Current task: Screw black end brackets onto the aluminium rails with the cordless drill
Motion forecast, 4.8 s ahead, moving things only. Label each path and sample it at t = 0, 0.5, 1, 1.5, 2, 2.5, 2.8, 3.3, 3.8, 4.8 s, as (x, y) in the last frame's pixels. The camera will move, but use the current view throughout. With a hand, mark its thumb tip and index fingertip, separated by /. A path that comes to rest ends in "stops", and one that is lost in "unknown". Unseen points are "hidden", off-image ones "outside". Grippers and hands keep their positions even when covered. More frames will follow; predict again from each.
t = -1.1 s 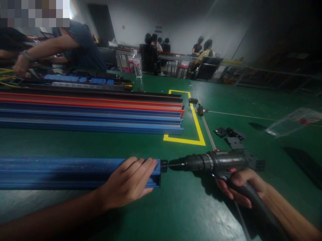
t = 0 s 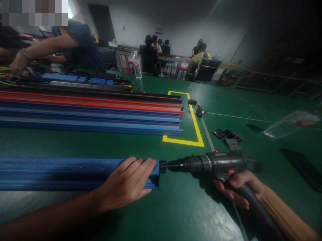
blue aluminium rail with black end bracket: (80, 174) (70, 170) (60, 169) (60, 170) (63, 168) (66, 171) (69, 172) (75, 172) (74, 170) (59, 168)
left hand: (151, 183)/(154, 164) (153, 178)/(155, 156) (153, 177)/(154, 156) (154, 177)/(156, 152) (152, 176)/(162, 167) (152, 178)/(163, 168) (152, 177)/(163, 170) (148, 172)/(163, 172) (152, 177)/(162, 170) (153, 175)/(161, 165)
right hand: (230, 182)/(222, 188) (227, 179)/(215, 183) (226, 178)/(214, 180) (226, 179)/(214, 181) (227, 179)/(213, 181) (229, 181)/(218, 185) (229, 181)/(218, 185) (229, 182)/(220, 186) (228, 180)/(215, 184) (231, 178)/(217, 179)

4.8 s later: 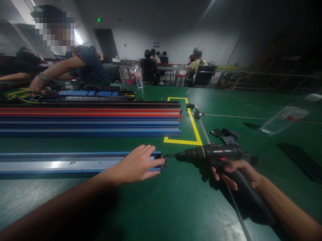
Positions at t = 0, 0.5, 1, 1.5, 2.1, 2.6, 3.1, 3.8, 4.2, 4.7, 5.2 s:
blue aluminium rail with black end bracket: (81, 164) (81, 161) (82, 161) (84, 161) (85, 161) (85, 160) (88, 160) stops
right hand: (225, 169)/(214, 172) (229, 174)/(216, 177) (229, 175)/(216, 179) (230, 176)/(217, 179) (230, 178)/(216, 180) (231, 181)/(218, 185) (229, 179)/(220, 184) (228, 178)/(219, 183) stops

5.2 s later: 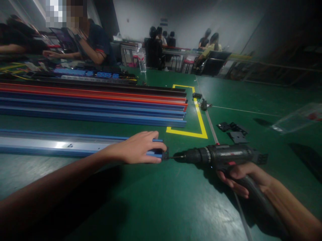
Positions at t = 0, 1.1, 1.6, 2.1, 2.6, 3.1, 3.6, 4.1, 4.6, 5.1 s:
black cordless drill: (230, 157) (229, 157) (230, 157) (230, 157) (230, 157) (230, 158) (233, 155) (226, 152) stops
blue aluminium rail with black end bracket: (82, 145) (87, 145) (86, 145) (78, 145) (79, 144) (79, 142) (80, 141) (94, 139) (95, 139) (90, 139)
left hand: (160, 161)/(164, 154) (160, 161)/(165, 153) (161, 147)/(166, 146) (160, 140)/(165, 138) (160, 138)/(164, 138) (160, 138)/(164, 138) (159, 146)/(164, 139) (158, 163)/(165, 153) (157, 160)/(164, 154) (157, 160)/(164, 153)
right hand: (233, 175)/(223, 179) (232, 175)/(222, 178) (233, 175)/(221, 178) (232, 175)/(221, 177) (232, 175)/(223, 178) (233, 175)/(221, 178) (237, 172)/(224, 174) (229, 167)/(216, 168) stops

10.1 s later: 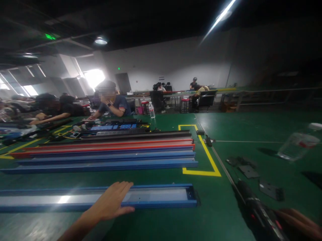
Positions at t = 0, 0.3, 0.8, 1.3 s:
blue aluminium rail with black end bracket: (98, 198) (108, 199) (119, 201) (112, 200)
left hand: (132, 210)/(133, 186) (141, 210)/(140, 187) (151, 210)/(148, 186) (131, 178)/(134, 167)

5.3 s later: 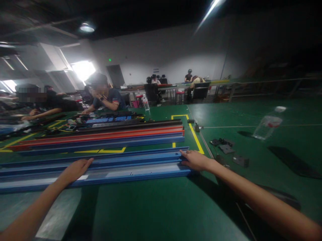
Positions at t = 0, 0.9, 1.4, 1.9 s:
blue aluminium rail: (98, 161) (100, 162) (102, 163) (106, 163)
left hand: (93, 161)/(91, 166) (92, 161)/(89, 166) (91, 161)/(90, 167) (102, 149)/(102, 147)
right hand: (182, 162)/(179, 151) (183, 161)/(180, 155) (184, 161)/(181, 157) (179, 147)/(176, 141)

